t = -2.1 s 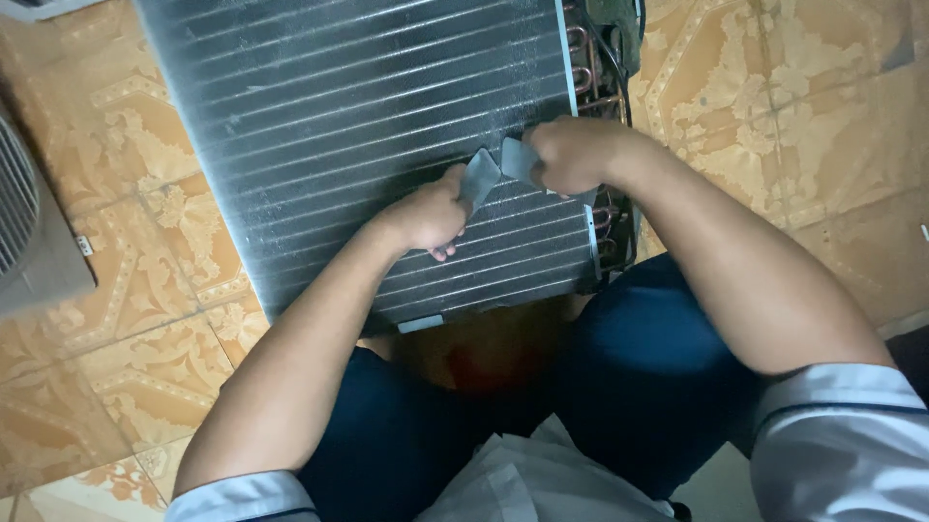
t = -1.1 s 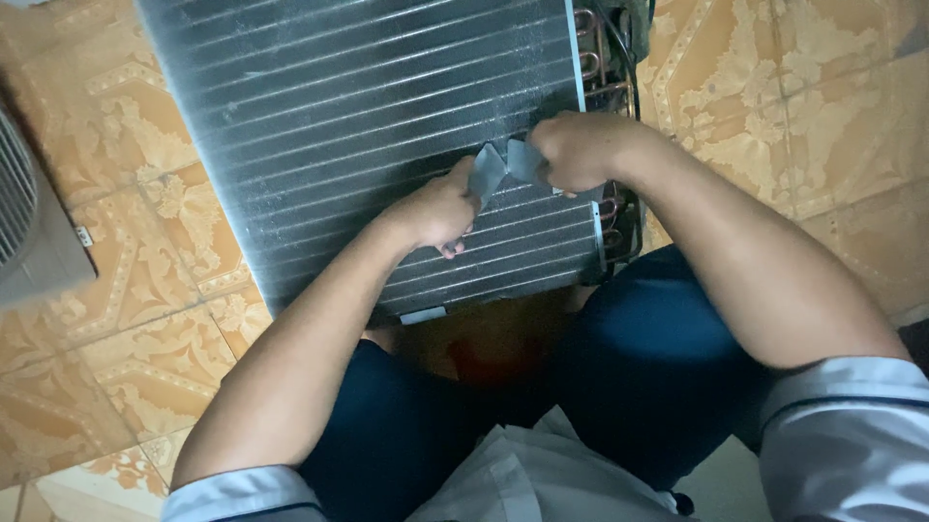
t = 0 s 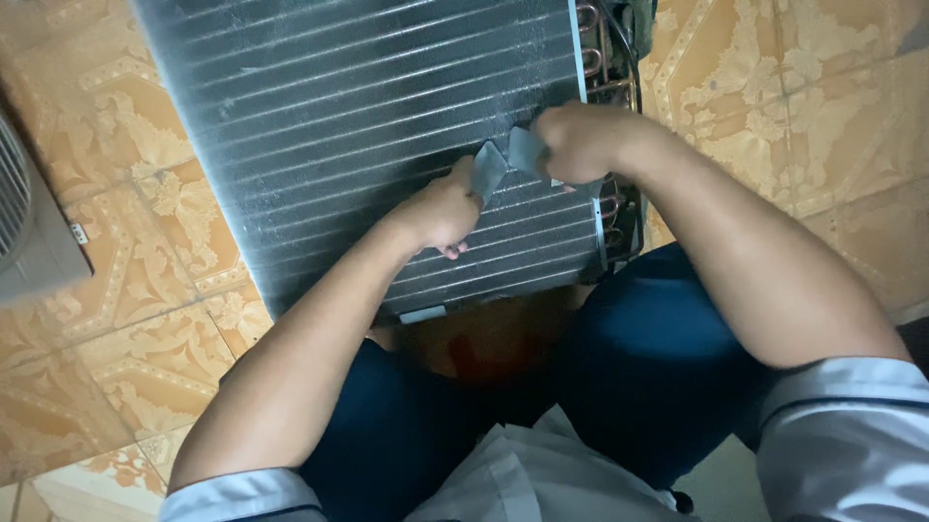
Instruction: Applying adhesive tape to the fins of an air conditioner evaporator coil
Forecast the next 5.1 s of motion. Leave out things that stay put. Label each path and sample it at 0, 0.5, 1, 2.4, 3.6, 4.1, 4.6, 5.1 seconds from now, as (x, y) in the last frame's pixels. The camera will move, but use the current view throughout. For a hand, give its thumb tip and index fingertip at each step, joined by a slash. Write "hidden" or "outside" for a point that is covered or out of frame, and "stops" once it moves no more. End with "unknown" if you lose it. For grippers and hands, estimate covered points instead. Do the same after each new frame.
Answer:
flat gray scraper-like piece: (488, 170) (488, 170) (491, 172) (491, 167) (488, 161) stops
left hand: (474, 196)/(467, 167) (477, 194)/(476, 181) (481, 199)/(478, 169) (482, 194)/(476, 177) (475, 191)/(475, 162) (477, 172)/(478, 142) (474, 179)/(486, 158) (467, 185)/(476, 155)
right hand: (557, 165)/(555, 164) (552, 176)/(550, 171) (547, 184)/(544, 183) (549, 167)/(554, 175) (566, 172)/(563, 181) (556, 160)/(541, 146) (557, 165)/(551, 159) (550, 161)/(555, 157)

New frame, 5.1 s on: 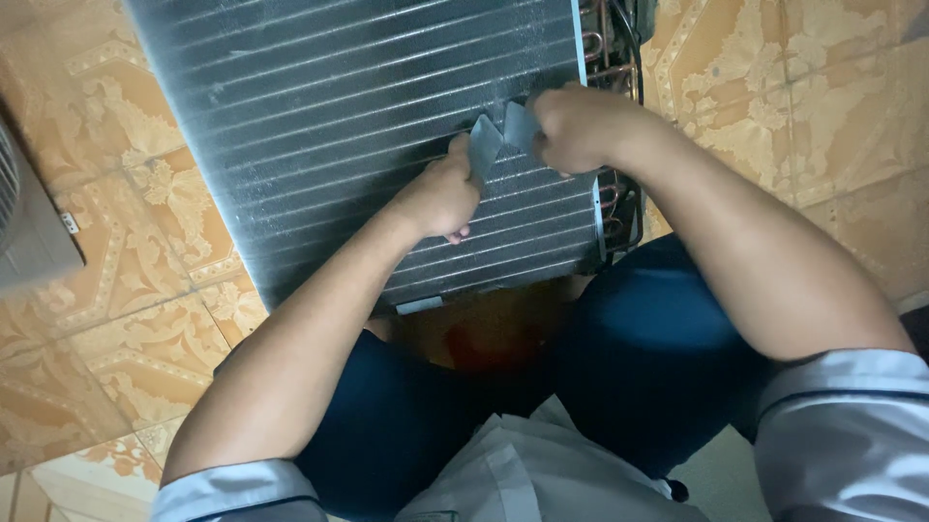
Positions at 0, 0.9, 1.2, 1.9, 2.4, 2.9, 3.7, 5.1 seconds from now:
left hand: (467, 174)/(477, 143) (480, 167)/(478, 148) (473, 158)/(470, 121) (468, 174)/(473, 144) (467, 175)/(472, 148) (469, 172)/(473, 146) (469, 174)/(474, 160) (477, 174)/(472, 148)
right hand: (553, 149)/(558, 146) (550, 157)/(545, 158) (557, 135)/(546, 119) (550, 145)/(552, 142) (547, 151)/(551, 142) (550, 151)/(555, 148) (547, 151)/(550, 149) (544, 159)/(558, 154)

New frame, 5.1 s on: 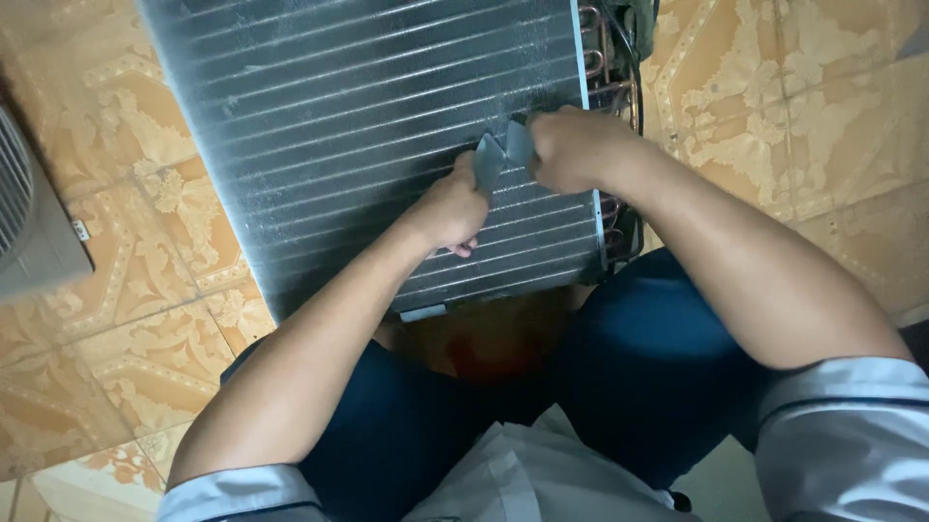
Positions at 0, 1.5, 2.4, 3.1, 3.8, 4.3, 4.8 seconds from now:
left hand: (478, 187)/(474, 161) (480, 191)/(474, 166) (487, 199)/(480, 165) (486, 197)/(472, 162) (485, 197)/(474, 169) (485, 197)/(479, 177) (483, 204)/(477, 182)

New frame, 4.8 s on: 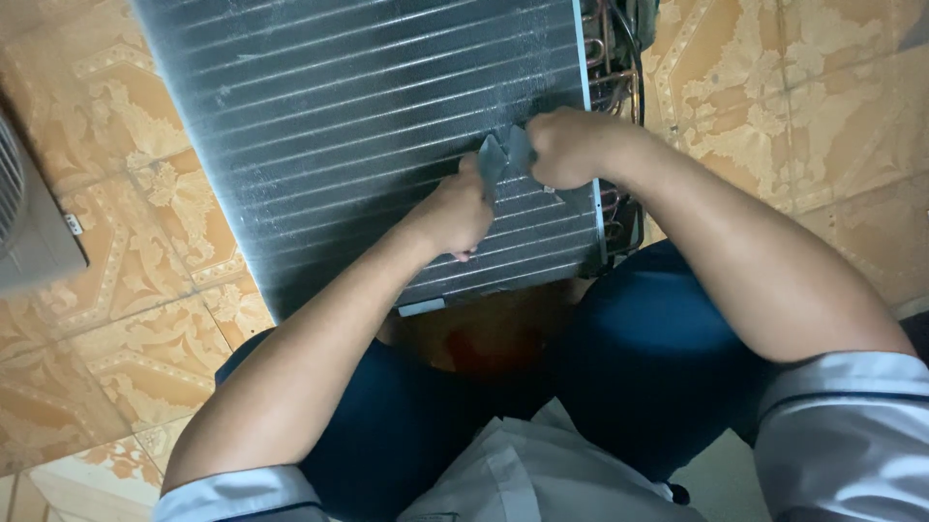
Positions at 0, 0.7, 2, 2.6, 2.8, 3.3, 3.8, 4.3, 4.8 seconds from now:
left hand: (482, 197)/(476, 174) (484, 191)/(485, 176) (480, 183)/(470, 152) (480, 183)/(470, 152) (477, 187)/(470, 154) (480, 181)/(467, 155) (479, 180)/(469, 162) (475, 180)/(472, 159) (478, 182)/(469, 153)

